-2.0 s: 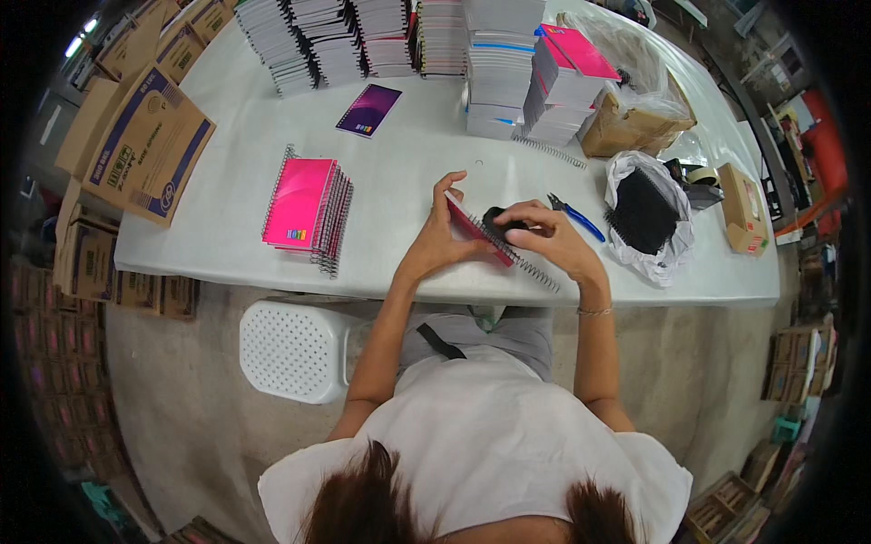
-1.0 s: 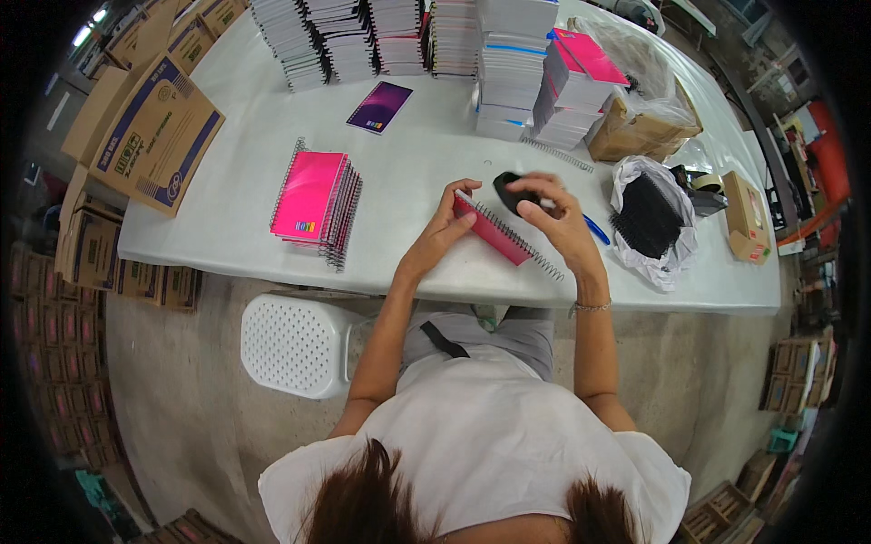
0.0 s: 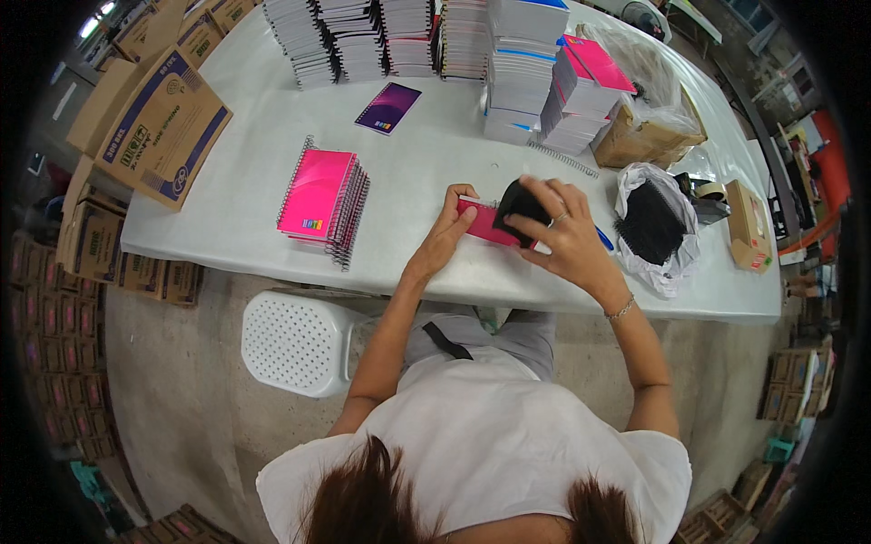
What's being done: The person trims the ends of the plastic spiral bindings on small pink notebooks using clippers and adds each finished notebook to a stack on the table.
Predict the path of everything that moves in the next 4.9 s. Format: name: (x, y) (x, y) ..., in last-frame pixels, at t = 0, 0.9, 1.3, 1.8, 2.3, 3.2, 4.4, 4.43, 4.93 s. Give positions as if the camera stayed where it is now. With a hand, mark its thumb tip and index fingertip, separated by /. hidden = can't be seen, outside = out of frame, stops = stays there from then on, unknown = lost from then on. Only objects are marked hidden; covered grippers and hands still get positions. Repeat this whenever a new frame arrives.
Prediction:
blue-handled clippers: (603, 238) (603, 238) (603, 238) (603, 238) (603, 238) (512, 245) (470, 275) stops
black curved rubber pad: (521, 211) (508, 206) (502, 201) (502, 213) (509, 199) (513, 155) stops
small pink notebook: (486, 223) (499, 230) (501, 237) (499, 241) (504, 241) (492, 242) (481, 229) stops
left hand: (475, 208)/(476, 197) (473, 214)/(476, 202) (474, 216)/(479, 190) (477, 216)/(482, 184) (479, 220)/(487, 198) (473, 221)/(473, 220) (457, 238)/(455, 226) (456, 239)/(455, 227) (440, 245)/(446, 224)
right hand: (524, 252)/(516, 225) (515, 212)/(509, 207) (509, 203)/(501, 202) (509, 219)/(503, 217) (507, 212)/(507, 193) (498, 263)/(521, 232) (469, 298)/(478, 255) stops

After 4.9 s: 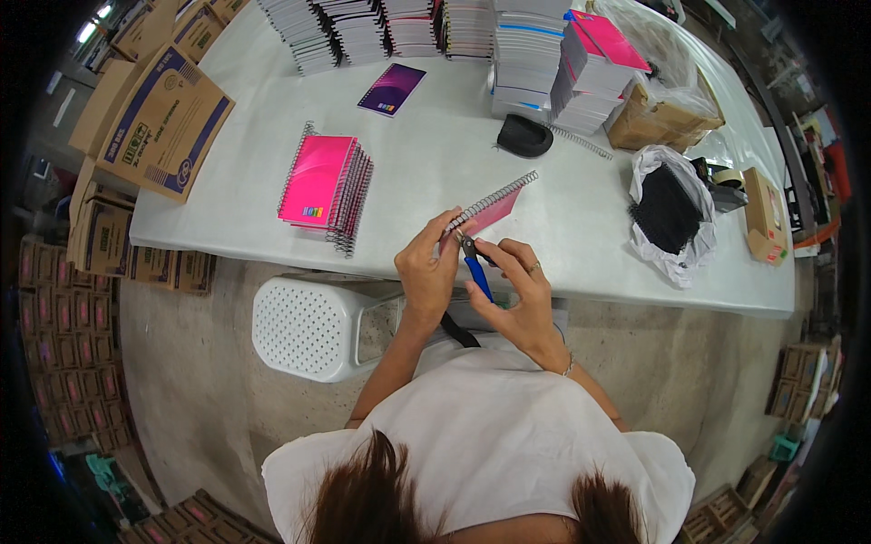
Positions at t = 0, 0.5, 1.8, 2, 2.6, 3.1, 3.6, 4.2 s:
blue-handled clippers: (476, 265) (478, 277) (584, 210) (593, 204) stops
small pink notebook: (490, 212) (489, 213) (322, 193) (322, 193) (321, 193) (319, 170) stops
small pink notebook: hidden hidden hidden hidden (606, 39) (606, 39) (603, 36) (596, 188)
left hand: (447, 231)/(453, 209) (448, 227)/(447, 208) (352, 135)/(371, 136) (356, 137)/(369, 136) (360, 135)/(367, 133) (319, 96)/(329, 93) (451, 197)/(467, 184) (514, 185)/(558, 209)
right hand: (473, 287)/(482, 242) (493, 266)/(466, 252) unknown

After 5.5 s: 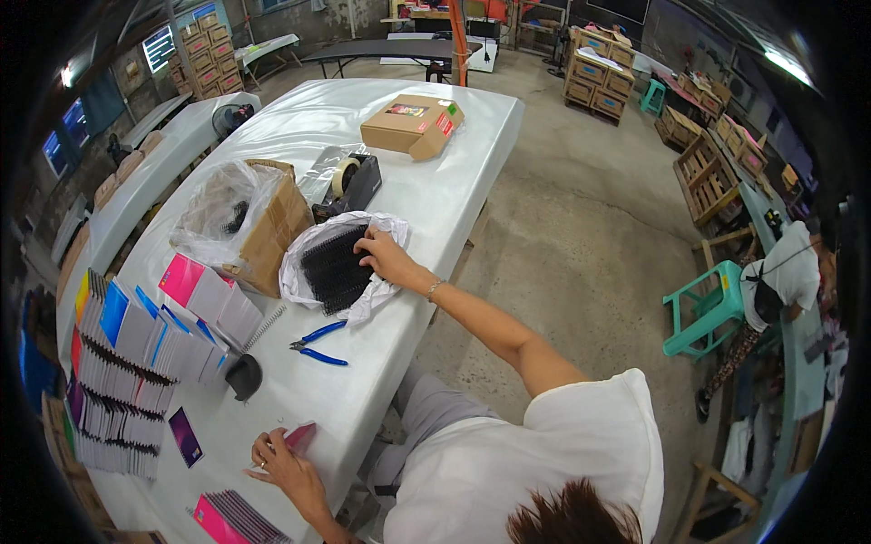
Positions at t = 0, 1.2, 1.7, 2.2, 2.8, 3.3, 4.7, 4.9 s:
black curved rubber pad: (244, 377) (244, 377) (244, 377) (244, 377) (244, 377) (244, 377) (255, 386) (283, 386)
black spiral coil: hidden (295, 384) (342, 378) (347, 378) (334, 375) (342, 377) (341, 403) (344, 417)
left hand: (291, 453)/(283, 437) (309, 420)/(293, 431) (312, 428)/(300, 421) (311, 426)/(302, 423) (310, 425)/(299, 426) (311, 428)/(293, 419) (314, 442)/(299, 440) (311, 453)/(292, 451)
right hand: (362, 262)/(358, 252) (307, 396)/(298, 384) (319, 415)/(312, 413) (321, 410)/(306, 406) (318, 420)/(305, 418) (317, 421)/(305, 415) (269, 411)/(264, 389) (297, 406)/(291, 391)

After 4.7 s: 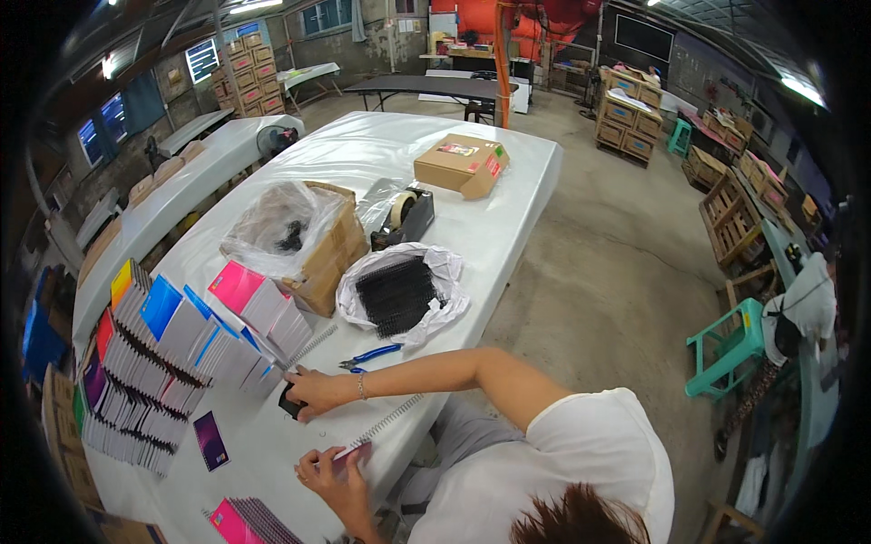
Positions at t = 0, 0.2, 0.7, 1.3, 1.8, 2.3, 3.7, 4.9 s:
black curved rubber pad: (293, 400) (323, 402) (344, 409) (365, 425) (365, 428) (359, 425) (347, 426) (336, 433)
small pink notebook: (348, 454) (344, 465) (346, 457) (331, 458) (336, 456) (333, 448) (337, 444) (343, 446)
black spiral coil: (385, 422) (387, 435) (390, 440) (396, 445) (388, 441) (380, 437) (370, 433) (359, 438)
left hand: (353, 458)/(339, 454) (349, 468)/(331, 464) (348, 458)/(316, 456) (354, 452)/(298, 450) (362, 449)/(306, 447) (367, 441)/(308, 439) (366, 446)/(300, 426) (366, 447)/(304, 424)
right hand: (305, 425)/(301, 404) (336, 422)/(330, 408) (358, 434)/(348, 413) (374, 433)/(343, 426) (385, 425)/(365, 436) (373, 423)/(360, 428) (362, 432)/(342, 422) (343, 433)/(325, 423)

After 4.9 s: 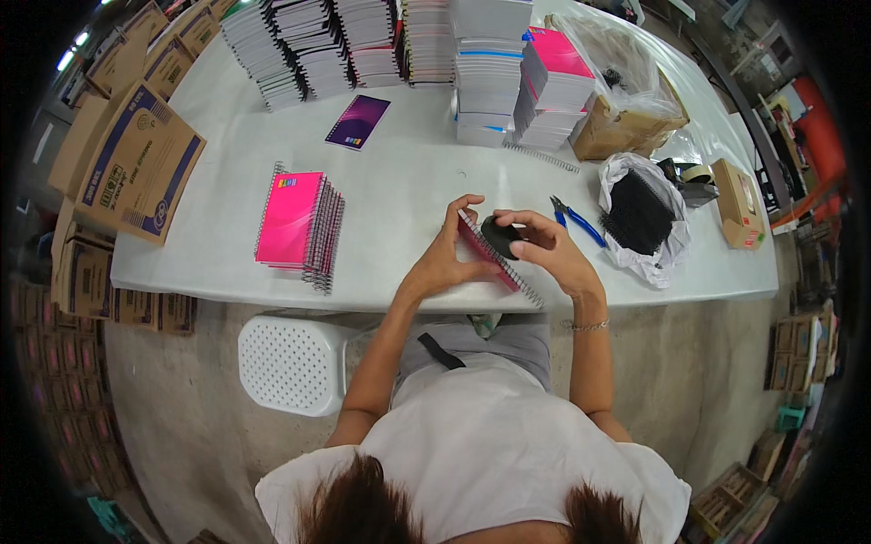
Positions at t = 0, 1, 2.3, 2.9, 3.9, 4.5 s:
blue-handled clippers: (572, 219) (558, 238) (531, 234) (576, 213) (581, 221) (581, 221)
black curved rubber pad: (499, 237) (481, 184) stops
small pink notebook: (486, 252) (491, 234) (373, 184) (285, 216) stops
black spiral coil: (501, 260) (496, 224) (353, 144) (261, 200) stops
left hand: (499, 273)/(475, 197) (462, 227)/(456, 215) (323, 208)/(305, 191) (252, 238)/(251, 241) (220, 257)/(202, 258) (314, 234)/(311, 232)
right hand: (510, 245)/(500, 219) (541, 254)/(571, 223) (520, 248)/(525, 212) (573, 221)/(594, 195) (569, 80)/(566, 58) (569, 77)/(563, 60)

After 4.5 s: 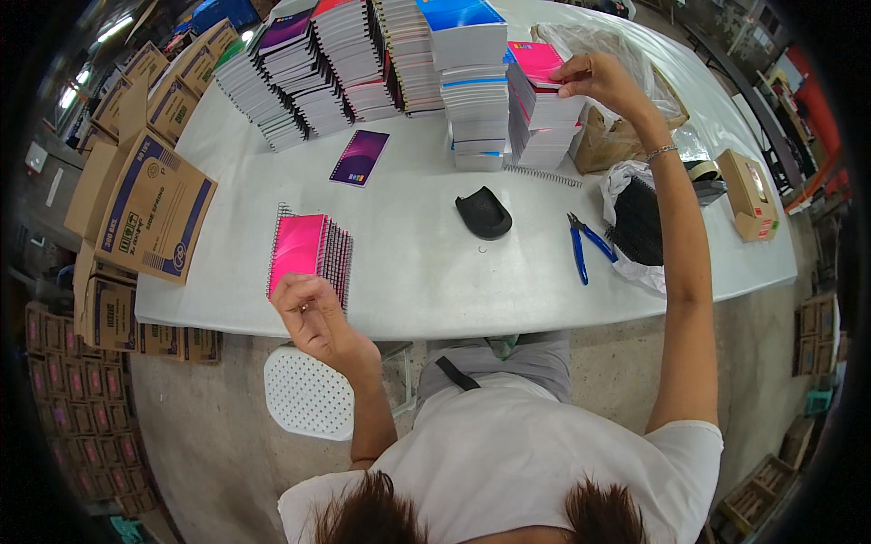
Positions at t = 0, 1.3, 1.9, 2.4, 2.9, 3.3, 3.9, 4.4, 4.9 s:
small pink notebook: (539, 63) (525, 283) (493, 281) (490, 281) (492, 280) (490, 278) (490, 277) (494, 277) (471, 274)
black spiral coil: hidden hidden hidden (656, 241) (560, 281) (555, 285) (556, 278) (576, 276) (550, 317)
left hand: (320, 284)/(317, 283) (492, 289)/(511, 269) (528, 300)/(504, 278) (526, 290)/(506, 276) (528, 291)/(511, 277) (528, 291)/(510, 275) (524, 282)/(508, 266) (509, 272)/(484, 247) (488, 290)/(455, 256)
right hand: (560, 94)/(553, 76) (654, 238)/(656, 223) (674, 239)/(679, 229) (663, 234)/(659, 221) (545, 288)/(543, 273) (545, 291)/(542, 277) (544, 280)/(542, 268) (535, 275)/(535, 269) (504, 231)/(499, 214)

